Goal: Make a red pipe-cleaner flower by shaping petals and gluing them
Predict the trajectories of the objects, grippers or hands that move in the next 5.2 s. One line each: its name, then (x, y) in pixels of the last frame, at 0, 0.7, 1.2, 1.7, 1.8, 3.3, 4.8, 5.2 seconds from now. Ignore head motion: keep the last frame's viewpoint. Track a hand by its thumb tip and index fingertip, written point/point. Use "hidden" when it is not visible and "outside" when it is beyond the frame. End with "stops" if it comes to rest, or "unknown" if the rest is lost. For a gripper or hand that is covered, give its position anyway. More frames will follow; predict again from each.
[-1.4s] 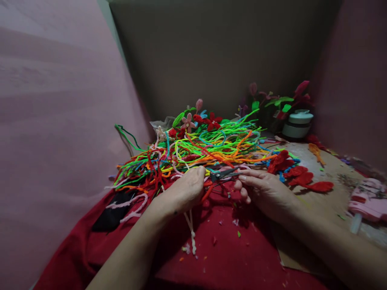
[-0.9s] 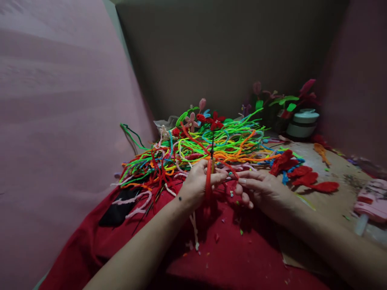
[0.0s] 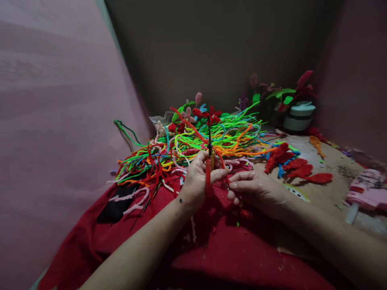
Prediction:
scissors with yellow and red handles: (210, 155) (206, 153) (222, 168) (221, 168) (221, 168) hidden (217, 169) (215, 162)
red pipe cleaner: (215, 153) (215, 160) (237, 149) (237, 148) (237, 149) (238, 150) (240, 151) (237, 152)
left hand: (231, 171)/(218, 160) (224, 166)/(214, 159) (204, 179)/(212, 174) stops
right hand: (230, 188)/(230, 187) (232, 180)/(231, 181) (243, 168)/(242, 166) (243, 169)/(241, 165) (243, 170)/(241, 165) (244, 168)/(244, 164) (243, 168)/(246, 165) (240, 171)/(242, 169)

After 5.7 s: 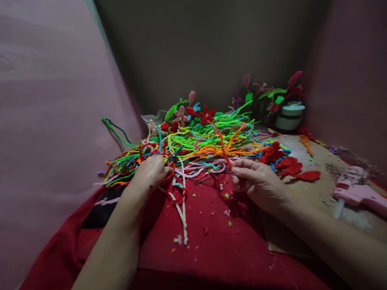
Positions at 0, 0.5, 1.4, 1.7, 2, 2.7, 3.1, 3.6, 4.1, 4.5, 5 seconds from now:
red pipe cleaner: (224, 150) (214, 135) (188, 163) (190, 158) (203, 151) (233, 160) (224, 157) (222, 152) (224, 144) (215, 146) (215, 148)
left hand: (171, 165)/(166, 167) (227, 163)/(223, 174) (153, 133)/(154, 133) (153, 127)/(158, 129) (191, 138)/(191, 137) (235, 161)/(233, 163) (237, 163)/(231, 165) (234, 159)/(233, 164) (235, 162)/(235, 165) (231, 155)/(229, 157) (227, 152)/(225, 160)
right hand: (231, 169)/(232, 168) (223, 178)/(229, 190) (223, 184)/(226, 193) (224, 181)/(229, 191) (229, 169)/(235, 177) (245, 152)/(241, 153) (232, 166)/(233, 176) (228, 171)/(231, 183) (228, 172)/(227, 182) (235, 165)/(236, 164) (234, 168)/(237, 167)

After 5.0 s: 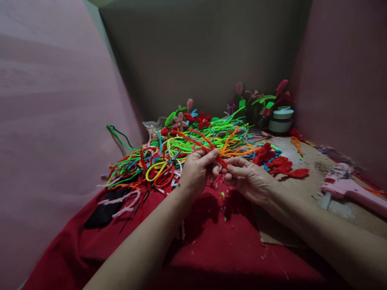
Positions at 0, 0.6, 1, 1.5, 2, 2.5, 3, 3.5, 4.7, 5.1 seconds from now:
red pipe cleaner: (209, 148) (211, 141) (214, 143) (214, 142) (209, 150) (214, 149) (224, 156) (215, 172) (226, 149) (231, 160)
left hand: (220, 151)/(218, 159) (224, 158)/(222, 162) (226, 158)/(224, 165) (226, 158)/(218, 166) (221, 154)/(214, 159) (227, 159)/(220, 164) (226, 166)/(231, 171) (226, 171)/(220, 174) (221, 162)/(221, 165) (222, 166)/(222, 170)
right hand: (227, 166)/(230, 165) (228, 162)/(225, 166) (226, 164)/(225, 174) (224, 166)/(223, 175) (222, 170)/(221, 177) (224, 169)/(225, 178) (225, 172)/(232, 179) (230, 175)/(232, 184) (224, 166)/(229, 175) (226, 170)/(226, 178)

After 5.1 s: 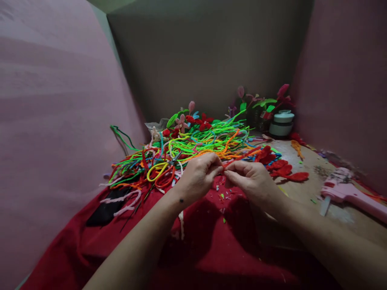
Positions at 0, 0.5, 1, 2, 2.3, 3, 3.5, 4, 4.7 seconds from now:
red pipe cleaner: (231, 162) (222, 170) (223, 182) (223, 183) (222, 188) (237, 170) (242, 167) (243, 166) (249, 156)
left hand: (221, 168)/(222, 172) (221, 169)/(221, 172) (223, 166)/(220, 170) (224, 160)/(220, 170) (229, 162)/(225, 169) (240, 180)/(234, 175) (232, 175)/(235, 158) (239, 179)/(237, 171) (235, 172)/(228, 163)
right hand: (226, 172)/(225, 180) (221, 176)/(220, 187) (220, 172)/(220, 184) (219, 171)/(218, 183) (219, 173)/(220, 178) (232, 158)/(237, 157) (239, 155)/(243, 153) stops

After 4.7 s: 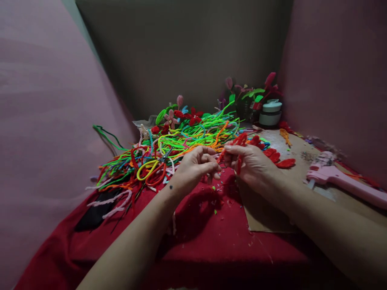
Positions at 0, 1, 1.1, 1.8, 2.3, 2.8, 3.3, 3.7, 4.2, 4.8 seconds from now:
scissors with yellow and red handles: (161, 160) (161, 160) (161, 160) (161, 160) (161, 160) (151, 160) (168, 162) (190, 176) (190, 180) (190, 181)
red pipe cleaner: (236, 147) (236, 146) (236, 146) (236, 149) (239, 146) (235, 147) (229, 147) (222, 154) (221, 157) (220, 158)
left hand: (222, 164)/(216, 156) (216, 162)/(216, 163) (215, 162)/(216, 164) (215, 163)/(215, 166) (186, 156)/(186, 158) (154, 169)/(150, 164) (163, 172)/(166, 163) (179, 180)/(185, 176) (182, 180)/(184, 180) (180, 182)/(183, 186)
right hand: (225, 148)/(229, 148) (217, 159)/(222, 162) (217, 159)/(223, 163) (218, 160)/(216, 167) (218, 154)/(219, 162) (216, 158)/(215, 161) (215, 160)/(215, 163) (214, 171)/(213, 168) (214, 175)/(214, 168) (213, 174)/(215, 171)

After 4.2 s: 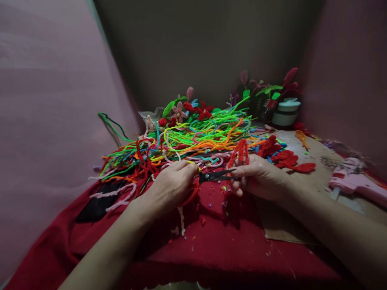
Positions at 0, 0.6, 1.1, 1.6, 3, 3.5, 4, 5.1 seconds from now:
scissors with yellow and red handles: (203, 177) (203, 178) (198, 171) (203, 179) (163, 165) stops
red pipe cleaner: (239, 155) (239, 155) (240, 154) (238, 157) (241, 154) (240, 149) (229, 161) (226, 163)
left hand: (192, 177)/(194, 177) (190, 179)/(193, 183) (187, 178)/(192, 170) (191, 182)/(194, 181) (212, 178)/(219, 168) (222, 174)/(235, 172) (230, 179)/(233, 180) (223, 175)/(223, 179)
right hand: (231, 174)/(230, 167) (230, 173)/(232, 170) (230, 171)/(230, 168) (232, 176)/(232, 171) (235, 170)/(232, 167) (237, 151)/(235, 159) (229, 164)/(230, 162) (225, 177)/(229, 177)

